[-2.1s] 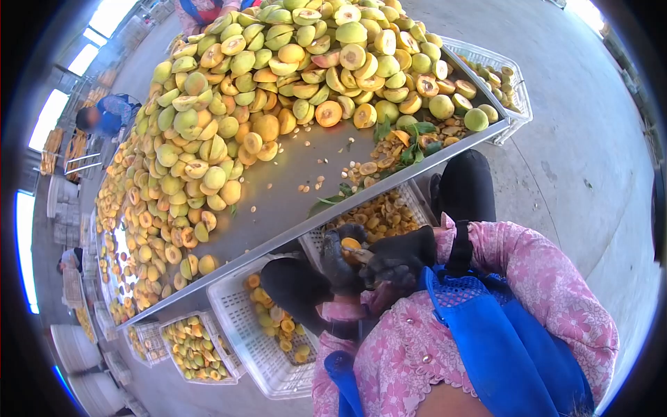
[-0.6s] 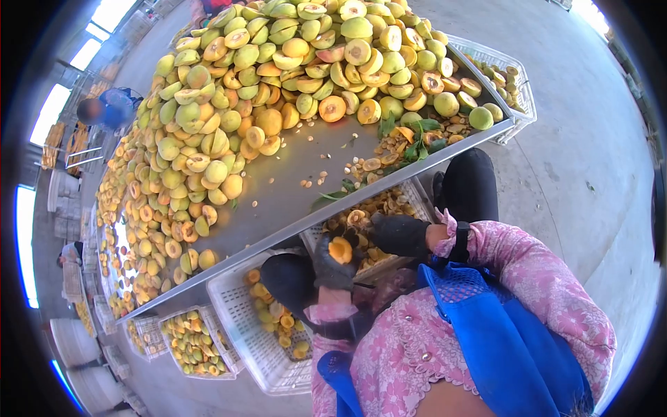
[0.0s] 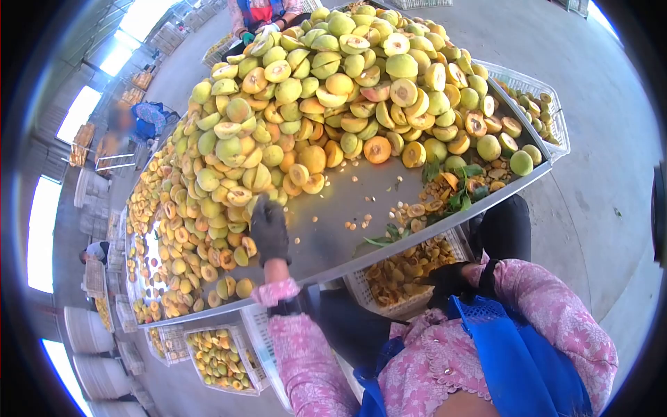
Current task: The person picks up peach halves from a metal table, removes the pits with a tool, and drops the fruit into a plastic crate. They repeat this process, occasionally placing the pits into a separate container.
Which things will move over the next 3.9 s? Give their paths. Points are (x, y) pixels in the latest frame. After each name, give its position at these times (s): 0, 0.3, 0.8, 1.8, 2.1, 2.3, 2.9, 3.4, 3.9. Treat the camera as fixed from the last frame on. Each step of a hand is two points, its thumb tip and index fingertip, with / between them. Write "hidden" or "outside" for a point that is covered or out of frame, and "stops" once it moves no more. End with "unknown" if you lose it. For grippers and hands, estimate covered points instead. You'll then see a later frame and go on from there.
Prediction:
metal pitting tool: (425, 280) (422, 275) (418, 259) (425, 261) (411, 262) (408, 263) (406, 281) stops
yellow peach half: (292, 187) (303, 172) (332, 217) (398, 257) (392, 265) (385, 269) (386, 276) (394, 277) (394, 280)
left hand: (276, 208)/(266, 199) (310, 171)/(298, 165) (327, 213)/(331, 200) (376, 259)/(381, 229) (392, 262)/(395, 237) (383, 263)/(392, 243) (365, 269)/(383, 247) (373, 272)/(386, 253) (377, 265)/(394, 257)
right hand: (451, 290)/(440, 286) (438, 288)/(427, 280) (427, 281)/(427, 282) (416, 287)/(404, 272) (409, 283)/(402, 269) (408, 283)/(405, 267) (409, 303)/(417, 291) (413, 309)/(403, 300) (412, 300)/(400, 290)

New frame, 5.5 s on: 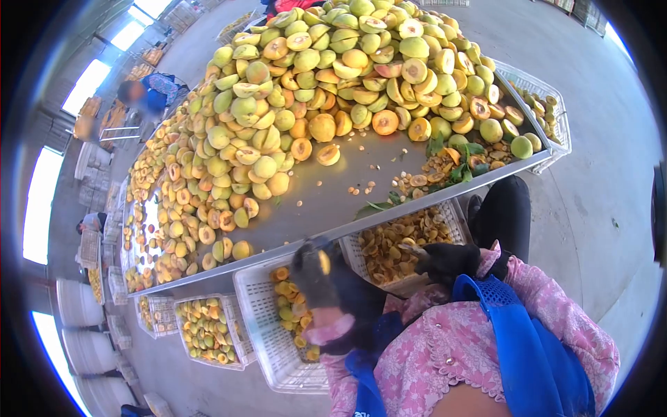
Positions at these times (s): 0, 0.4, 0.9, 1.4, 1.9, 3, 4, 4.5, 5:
metal pitting tool: (414, 250) (415, 250) (413, 235) (413, 211) (414, 216) (406, 242) (390, 253) stops
yellow peach half: (265, 167) (266, 164) (294, 183) (390, 212) (385, 225) (393, 238) (384, 246) stops
left hand: (310, 247)/(316, 242) (275, 179)/(263, 162) (290, 184)/(291, 166) (378, 207)/(386, 190) (406, 230)/(389, 204) (380, 227)/(388, 212) (374, 233)/(379, 224) (384, 241)/(383, 230) (373, 233)/(385, 226)
right hand: (423, 271)/(419, 274) (430, 259)/(420, 263) (417, 248)/(415, 254) (404, 228)/(401, 228) (408, 236)/(407, 235) (402, 264)/(390, 249) (392, 271)/(390, 260) (397, 277)/(403, 279) (395, 274)/(394, 281)

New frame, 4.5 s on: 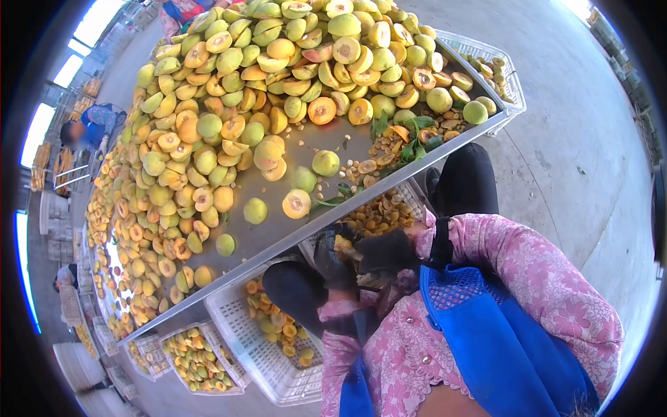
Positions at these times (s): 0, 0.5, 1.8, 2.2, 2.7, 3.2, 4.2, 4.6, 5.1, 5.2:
metal pitting tool: (353, 253) (355, 254) (392, 236) (372, 238) (357, 246) (357, 249) (358, 257) (357, 258) (381, 242) (390, 244)
pale yellow peach half: (296, 203) (296, 203) (302, 198) (315, 233) (335, 246) (344, 246) (345, 249) (347, 247) (310, 264) hidden
left hand: (342, 238)/(339, 227) (329, 234)/(340, 222) (298, 198)/(293, 186) (286, 228)/(305, 201) (304, 236)/(328, 214) (322, 232)/(335, 219) (338, 239)/(336, 235) (330, 241)/(342, 230) (291, 253)/(293, 247) (248, 273)/(251, 271)
right hand: (365, 273)/(371, 274) (361, 271)/(362, 278) (405, 255)/(404, 258) (383, 257)/(387, 260) (370, 263)/(361, 247) (366, 265)/(353, 256) (371, 275)/(369, 276) (367, 269)/(365, 281) (398, 257)/(395, 260) (400, 252)/(396, 253)

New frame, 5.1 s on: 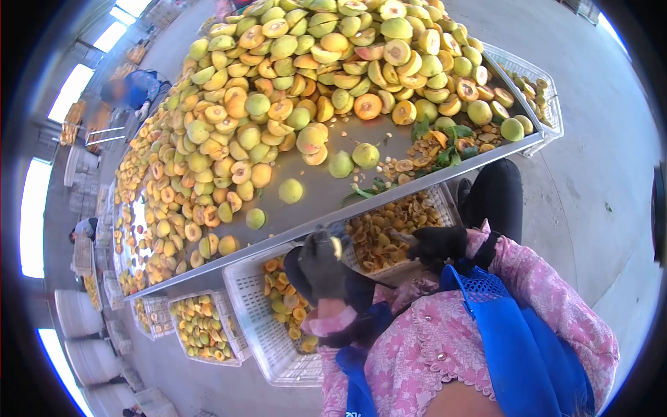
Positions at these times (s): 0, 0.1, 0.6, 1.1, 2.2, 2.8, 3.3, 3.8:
metal pitting tool: (405, 240) (414, 244) (412, 235) (381, 230) (385, 223) (383, 240) (383, 244) (385, 258)
small green peach half: (255, 219) (255, 219) (264, 210) (332, 223) (356, 234) (365, 237) (370, 241) (373, 250)
left hand: (319, 234)/(322, 229) (275, 247)/(277, 246) (261, 201)/(265, 197) (336, 211)/(338, 192) (357, 221)/(361, 206) (337, 221)/(357, 210) (356, 222)/(372, 217) (365, 237)/(366, 228)
right hand: (420, 256)/(417, 259) (422, 252)/(418, 253) (424, 261)/(414, 253) (390, 253)/(397, 253) (391, 249)/(393, 240) (388, 260)/(381, 246) (392, 264)/(391, 252) (394, 279)/(393, 274)

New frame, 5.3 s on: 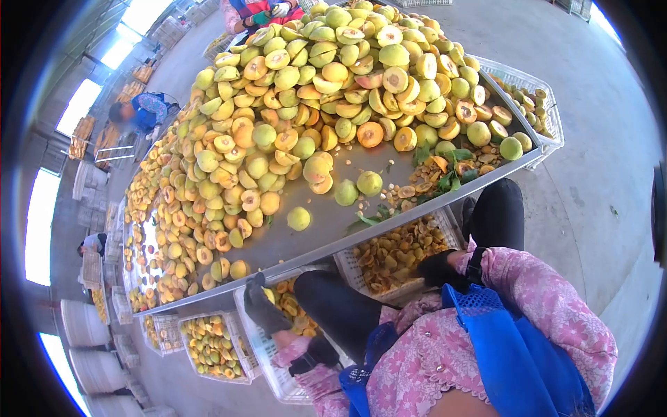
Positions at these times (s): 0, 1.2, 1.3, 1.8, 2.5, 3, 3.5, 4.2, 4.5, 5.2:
metal pitting tool: (414, 272) (420, 261) (421, 260) (437, 202) (409, 248) (398, 253) (396, 255) (395, 267) (393, 269) (395, 277)
yellow-green peach half: (299, 218) (384, 205) (388, 203) (396, 217) (378, 247) (382, 250) (383, 250) (384, 262) (384, 262) (388, 271)
left hand: (252, 283)/(253, 275) (369, 199)/(362, 194) (386, 198)/(372, 194) (400, 210)/(394, 196) (360, 236)/(379, 216) (359, 239)/(378, 218) (358, 239)/(376, 222) (381, 251)/(380, 240) (379, 251)/(383, 243) (387, 257)/(396, 255)
right hand: (429, 286)/(415, 279) (440, 279)/(438, 272) (433, 275)/(432, 268) (428, 225)/(427, 225) (410, 270)/(408, 253) (402, 276)/(403, 261) (399, 279)/(393, 264) (395, 282)/(399, 283) (403, 286)/(403, 287) (416, 299)/(409, 297)

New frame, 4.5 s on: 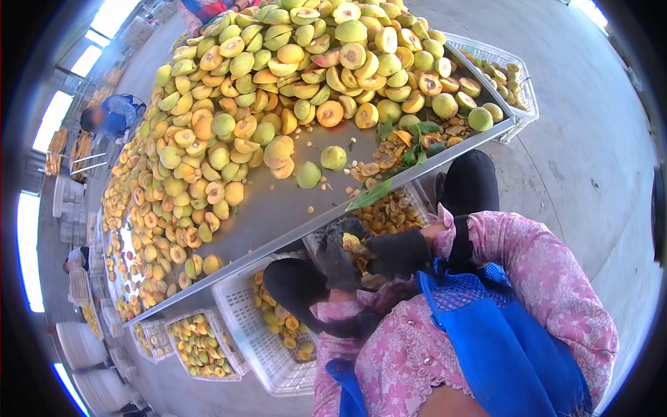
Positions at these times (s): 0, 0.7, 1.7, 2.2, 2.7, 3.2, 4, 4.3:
metal pitting tool: (361, 250) (365, 259) hidden hidden (391, 237) (368, 233) (369, 237) (384, 243)
green peach half: (307, 174) (307, 174) (307, 174) (307, 177) (289, 195) (332, 222) (345, 229) (336, 230)
left hand: (344, 233)/(347, 224) (353, 238)/(364, 236) (247, 232)/(248, 230) (318, 176)/(303, 173) (290, 196)/(289, 178) (316, 212)/(323, 191) (321, 220)/(334, 202) (309, 222)/(323, 203)
right hand: (373, 267)/(374, 268) (388, 280)/(382, 278) (402, 269)/(389, 264) (401, 261)/(389, 254) (399, 246)/(401, 253) (377, 255)/(381, 253) (385, 258)/(386, 246) (395, 262)/(394, 251)

